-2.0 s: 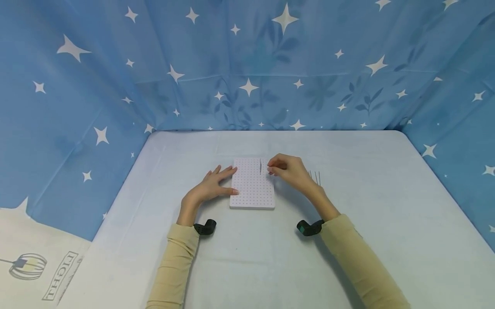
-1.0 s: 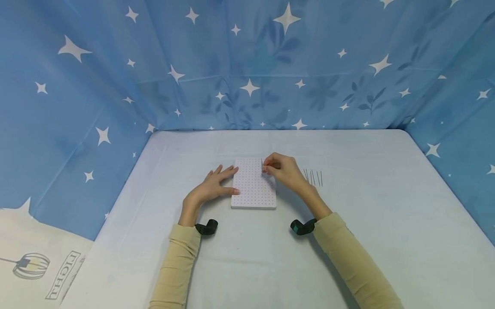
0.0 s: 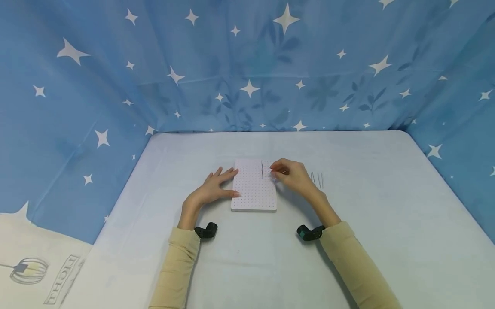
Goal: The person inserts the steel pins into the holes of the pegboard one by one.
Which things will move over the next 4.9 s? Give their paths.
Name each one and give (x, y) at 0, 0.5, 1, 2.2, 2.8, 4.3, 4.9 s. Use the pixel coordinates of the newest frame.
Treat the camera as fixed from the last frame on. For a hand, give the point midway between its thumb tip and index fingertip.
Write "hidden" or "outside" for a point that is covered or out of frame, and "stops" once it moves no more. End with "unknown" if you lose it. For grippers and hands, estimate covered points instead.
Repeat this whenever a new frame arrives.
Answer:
thin steel pin: (306, 176) (306, 176) (306, 176) (306, 176) (306, 177) (297, 172) (286, 170)
right hand: (276, 171) (282, 169) (293, 169) (311, 178) (310, 179) (301, 172) (289, 170)

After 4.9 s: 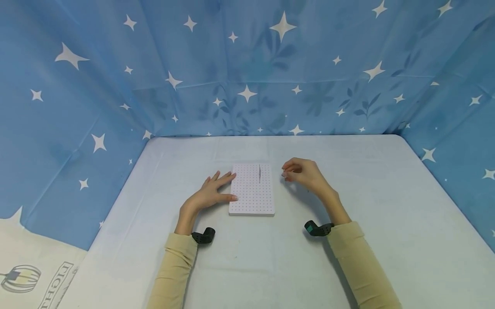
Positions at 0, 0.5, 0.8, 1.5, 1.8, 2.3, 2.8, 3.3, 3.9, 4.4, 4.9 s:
thin steel pin: (284, 173) (274, 175) (269, 177) (264, 178) (263, 178) (262, 178) (260, 180) stops
right hand: (287, 173) (278, 172) (274, 173) (270, 176) (269, 177) (267, 178) (265, 180) (263, 182) (271, 181) (284, 179) (291, 178)

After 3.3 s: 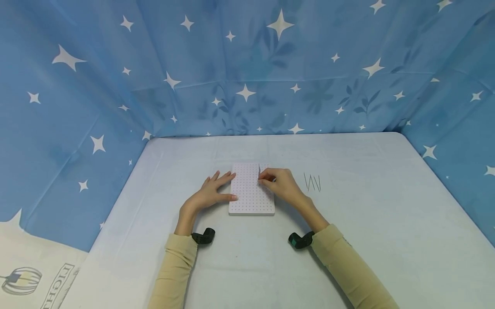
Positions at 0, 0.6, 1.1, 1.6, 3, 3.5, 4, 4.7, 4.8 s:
right hand: (263, 182) (270, 181) (283, 178) (291, 177) (307, 177) (309, 180) stops

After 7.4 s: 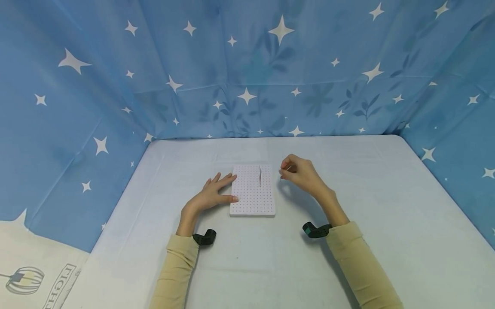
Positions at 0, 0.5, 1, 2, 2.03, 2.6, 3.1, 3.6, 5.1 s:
thin steel pin: (281, 175) (270, 177) (265, 179) stops
right hand: (285, 171) (274, 174) (271, 177) (269, 180) (269, 180) (268, 180) (272, 178) (278, 176) (296, 179)

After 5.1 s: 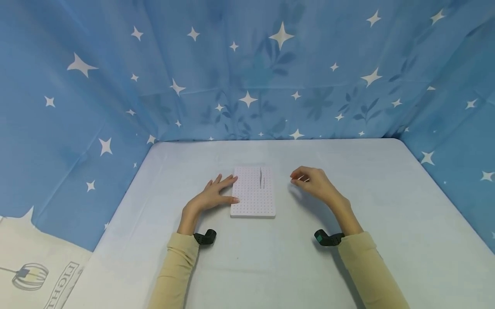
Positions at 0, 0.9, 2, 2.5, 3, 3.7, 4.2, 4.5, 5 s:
thin steel pin: (310, 185) (310, 185) (311, 185) (310, 184) (303, 183) (291, 180) (284, 179) (279, 179) (270, 178)
right hand: (296, 180) (313, 184) (314, 187) (314, 185) (306, 183) (294, 180) (288, 179) (283, 177) (275, 176)

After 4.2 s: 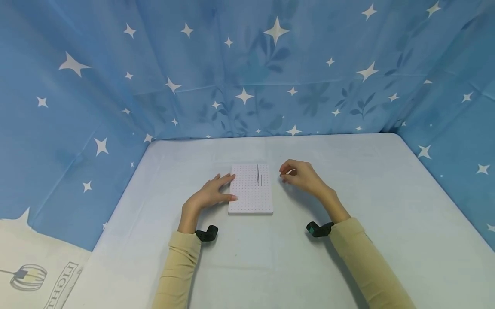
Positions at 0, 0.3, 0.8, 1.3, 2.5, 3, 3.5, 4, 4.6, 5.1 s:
thin steel pin: (281, 176) (276, 176) (267, 176) (262, 176) stops
right hand: (285, 176) (281, 174) (272, 173) (267, 174) (277, 177) (291, 179) (302, 179) (309, 181) (314, 181) (313, 182)

